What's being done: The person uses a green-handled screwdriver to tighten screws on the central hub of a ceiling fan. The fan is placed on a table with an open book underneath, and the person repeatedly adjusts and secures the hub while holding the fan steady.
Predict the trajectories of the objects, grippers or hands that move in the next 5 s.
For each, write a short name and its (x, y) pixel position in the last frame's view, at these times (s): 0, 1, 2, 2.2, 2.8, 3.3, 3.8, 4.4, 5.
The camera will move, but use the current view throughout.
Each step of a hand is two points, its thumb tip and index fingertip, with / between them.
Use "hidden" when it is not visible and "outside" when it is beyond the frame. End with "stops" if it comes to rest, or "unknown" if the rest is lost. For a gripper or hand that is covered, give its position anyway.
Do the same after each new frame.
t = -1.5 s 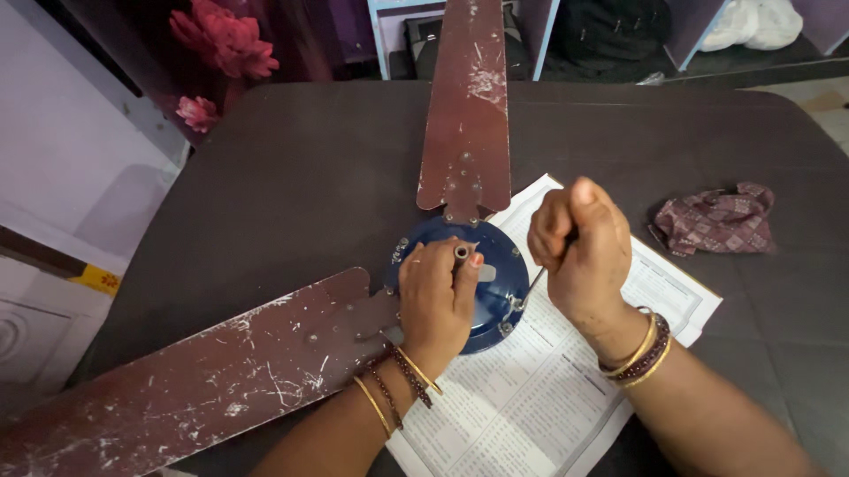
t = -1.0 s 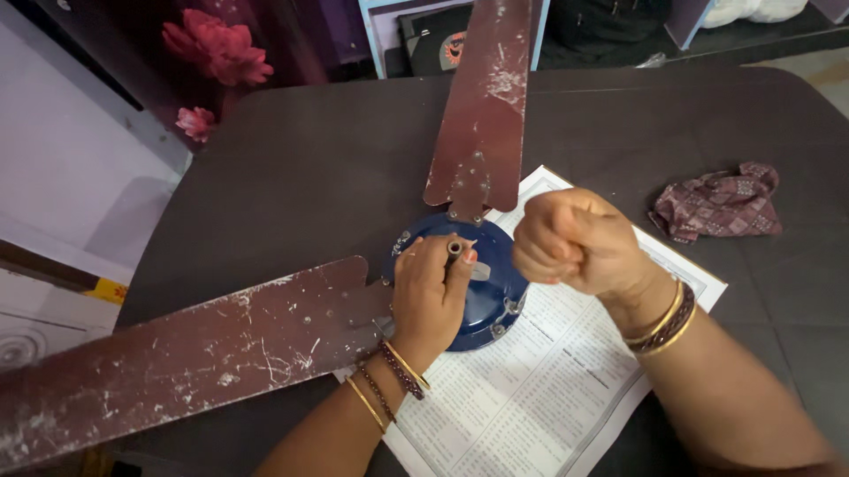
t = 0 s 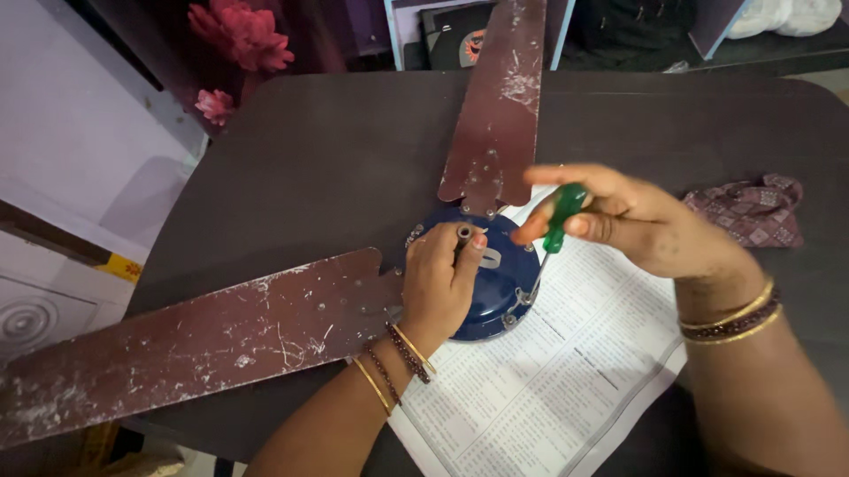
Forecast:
green-handled screwdriver: (553, 242) (543, 228) (548, 231) (547, 235) (511, 235) (487, 275) (434, 261) (434, 282) (442, 279)
ceiling fan with blue hub and brown blades: (478, 273) (478, 268) (484, 266) (485, 265) (465, 265) (472, 258) stops
left hand: (483, 236)/(476, 235) (484, 232)/(475, 232) (478, 308)/(456, 231) (480, 302)/(455, 226) (406, 267)/(398, 231) (442, 252)/(441, 248) (432, 273)/(430, 290) (437, 292)/(438, 263) (444, 288)/(447, 261)
right hand: (570, 222)/(528, 176) (526, 218)/(543, 173) (533, 232)/(554, 192) (528, 244)/(557, 212) (542, 255)/(544, 220) (504, 311)/(504, 283) (511, 258)/(504, 205) (463, 249)/(463, 216) (465, 248)/(462, 212)

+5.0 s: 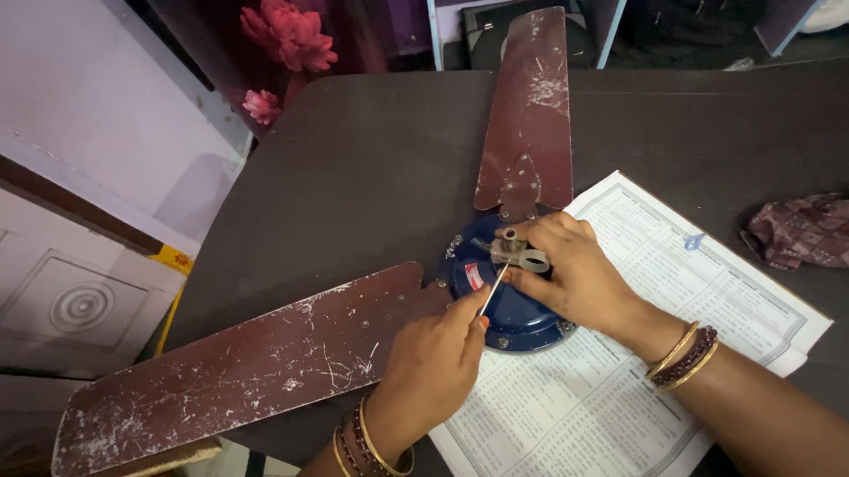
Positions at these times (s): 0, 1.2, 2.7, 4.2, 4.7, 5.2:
green-handled screwdriver: (482, 311) (481, 313) (479, 314) (459, 321) (605, 189) (586, 190)
left hand: (483, 322)/(486, 291) (484, 329)/(482, 301) (481, 325)/(481, 306) (428, 272)/(442, 267) (468, 259)/(470, 216) (482, 246)/(513, 213)
right hand: (506, 278)/(503, 239) (503, 282)/(504, 245) (503, 283)/(510, 251) (536, 395)/(486, 378) (647, 186)/(650, 128) (613, 165)/(621, 104)

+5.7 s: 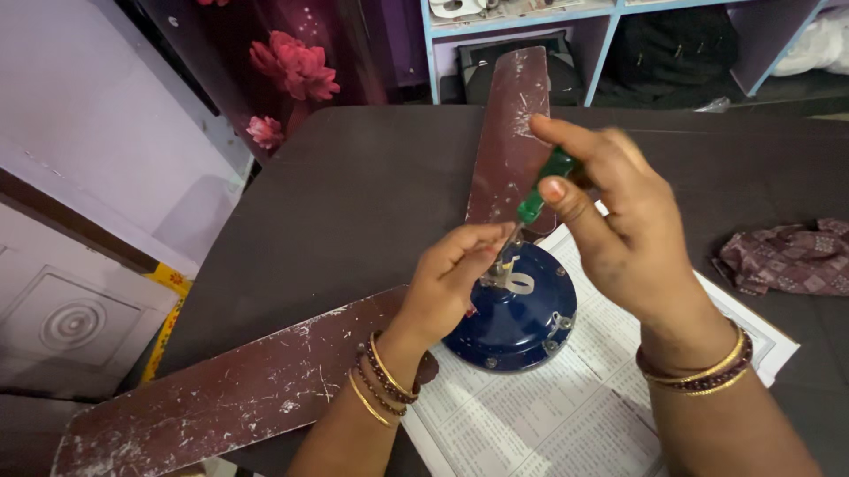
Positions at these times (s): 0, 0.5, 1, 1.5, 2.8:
green-handled screwdriver: (532, 207) (506, 218) (505, 217) (502, 211) (497, 225)
left hand: (490, 250)/(507, 234) (507, 253)/(510, 239) (509, 255)/(512, 254) (507, 253)/(507, 246) (493, 256)/(497, 251)
right hand: (541, 191)/(542, 134) (500, 215)/(518, 151) (492, 216)/(506, 160) (477, 223)/(502, 157) (498, 207)/(487, 158)

